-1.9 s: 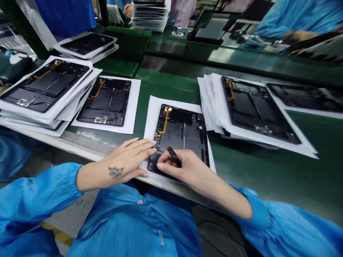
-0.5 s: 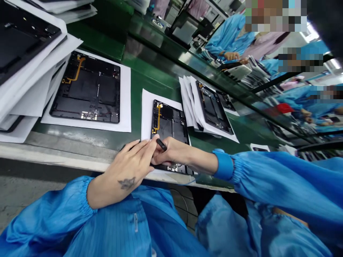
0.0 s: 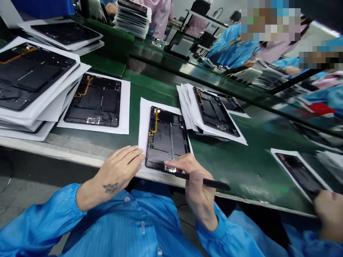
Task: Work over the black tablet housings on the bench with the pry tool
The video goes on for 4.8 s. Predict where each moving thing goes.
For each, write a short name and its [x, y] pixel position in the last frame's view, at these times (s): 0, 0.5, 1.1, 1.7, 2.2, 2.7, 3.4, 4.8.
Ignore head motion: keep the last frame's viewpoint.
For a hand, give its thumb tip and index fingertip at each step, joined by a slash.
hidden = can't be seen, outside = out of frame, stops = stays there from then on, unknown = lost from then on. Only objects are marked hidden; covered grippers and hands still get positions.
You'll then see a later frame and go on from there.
black pry tool: [203, 181] hidden hidden hidden hidden [209, 175] [178, 192] [195, 174]
left hand: [139, 164]/[146, 157] [141, 164]/[146, 163] [143, 170]/[148, 166] [144, 173]/[148, 169] [144, 176]/[149, 169] [138, 168]/[144, 162] [142, 170]/[150, 163] [144, 171]/[151, 165]
right hand: [199, 168]/[166, 164] [164, 169]/[157, 147] [167, 167]/[151, 160] [164, 166]/[149, 160] [157, 168]/[152, 169] [198, 162]/[181, 151] [166, 177]/[162, 169] [175, 166]/[171, 169]

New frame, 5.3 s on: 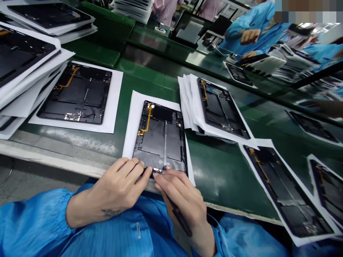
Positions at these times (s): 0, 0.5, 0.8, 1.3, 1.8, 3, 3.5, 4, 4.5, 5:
black pry tool: [176, 211] [204, 192] [207, 187] [229, 191] [261, 197] [247, 130] [212, 165] [172, 203] [168, 202] [196, 211]
black tablet housing on white sheet: [161, 139] [161, 139] [163, 139] [157, 130] [77, 93] [83, 91] stops
black tablet housing on white sheet: [222, 108] [222, 108] [222, 108] [222, 108] [222, 108] [224, 102] [175, 126] [159, 147] stops
left hand: [144, 177]/[151, 167] [132, 136]/[138, 112] [142, 118]/[136, 107] [143, 102]/[143, 99] [71, 75]/[76, 61] [207, 101]/[197, 111] [172, 130]/[169, 120] [130, 149]/[137, 136] [129, 162]/[135, 169] [133, 162]/[134, 168]
right hand: [161, 188]/[150, 180] [178, 176]/[172, 175] [184, 175]/[176, 173] unknown

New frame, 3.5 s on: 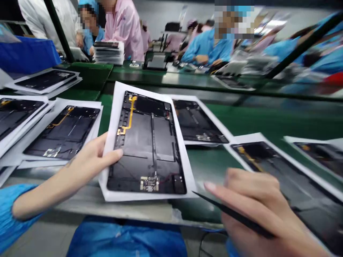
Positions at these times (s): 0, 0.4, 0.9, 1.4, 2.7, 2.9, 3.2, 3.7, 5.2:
black pry tool: [178, 175] [144, 227] [141, 226] [163, 230] [124, 227] [124, 227] [125, 230] [119, 236] [144, 212]
black tablet housing on white sheet: [148, 143] [142, 167] stops
left hand: [130, 150]/[133, 141] [107, 174]/[114, 159] [109, 188]/[114, 195] [111, 187]/[112, 193] [108, 203]/[112, 200] [109, 203]/[113, 201] [104, 200]/[109, 201] [96, 202]/[107, 197] [99, 205]/[106, 197]

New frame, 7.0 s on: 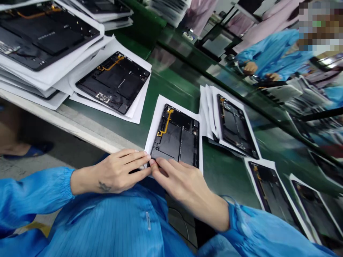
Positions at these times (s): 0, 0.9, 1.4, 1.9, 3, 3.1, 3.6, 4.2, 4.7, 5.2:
black pry tool: hidden [242, 220] [165, 151] [161, 152] [235, 200] [208, 204] [173, 213] [175, 213] [179, 205] [193, 178]
left hand: [140, 175]/[151, 168] [137, 163]/[148, 160] [143, 171]/[146, 171] [145, 173]/[148, 171] [138, 167]/[144, 165] [137, 162]/[143, 161] [140, 164]/[152, 161] [140, 165]/[153, 162] [141, 165]/[153, 163] [152, 171]/[166, 166]
right hand: [160, 169]/[154, 169] [234, 203]/[196, 182] [151, 163]/[164, 166] [147, 166]/[161, 166] [245, 194]/[179, 176] [188, 185]/[175, 177] [161, 183]/[158, 178] [162, 183]/[159, 178] [170, 184]/[168, 179] [175, 167]/[168, 169]

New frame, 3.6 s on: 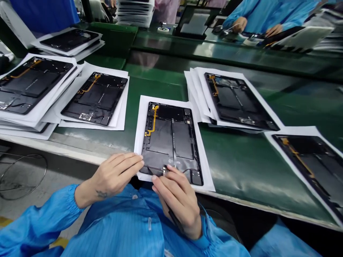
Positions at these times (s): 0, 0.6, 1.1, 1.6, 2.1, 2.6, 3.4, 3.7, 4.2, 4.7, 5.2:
black pry tool: [173, 214] [175, 214] [178, 204] [181, 172] [179, 174] [176, 180] [187, 215] [218, 208] [219, 203] [270, 150] [264, 131]
black tablet housing on white sheet: [171, 141] [171, 141] [171, 141] [171, 141] [171, 141] [171, 141] [171, 141] [171, 141] [166, 132] [132, 114] [99, 96]
left hand: [131, 169]/[143, 163] [131, 171]/[144, 164] [132, 171]/[144, 165] [145, 174]/[158, 166] [146, 174]/[156, 167] [136, 177]/[146, 170] [151, 176]/[160, 166] [139, 155]/[156, 137] [158, 115]/[152, 120] unknown
right hand: [157, 184]/[151, 180] [159, 184]/[151, 179] [168, 184]/[159, 178] [162, 164]/[155, 168] [158, 166]/[152, 168] [160, 171]/[153, 173] [171, 190]/[162, 183] [186, 184]/[179, 182] [204, 189]/[180, 177] [250, 133]/[234, 123] [235, 125]/[226, 123]

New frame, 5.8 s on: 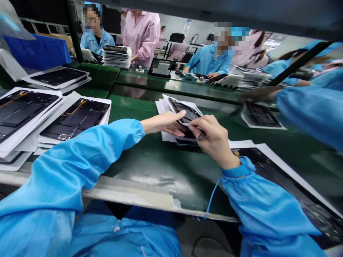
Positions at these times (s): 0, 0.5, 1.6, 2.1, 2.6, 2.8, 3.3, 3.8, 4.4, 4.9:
black pry tool: [201, 136] hidden hidden hidden [125, 214] [127, 208] [127, 206] [129, 218] [125, 215] [127, 217]
black tablet housing on white sheet: [185, 116] [146, 161] [146, 163] stops
left hand: [187, 112]/[188, 124] [128, 165]/[132, 158] unknown
right hand: [191, 124]/[187, 128] [172, 219]/[168, 208] [115, 206]/[122, 200] [120, 205]/[121, 202] [130, 191]/[123, 195] [131, 188]/[124, 194] [131, 187]/[124, 194] [135, 192]/[121, 187] [129, 192]/[118, 188] [130, 194]/[117, 188]

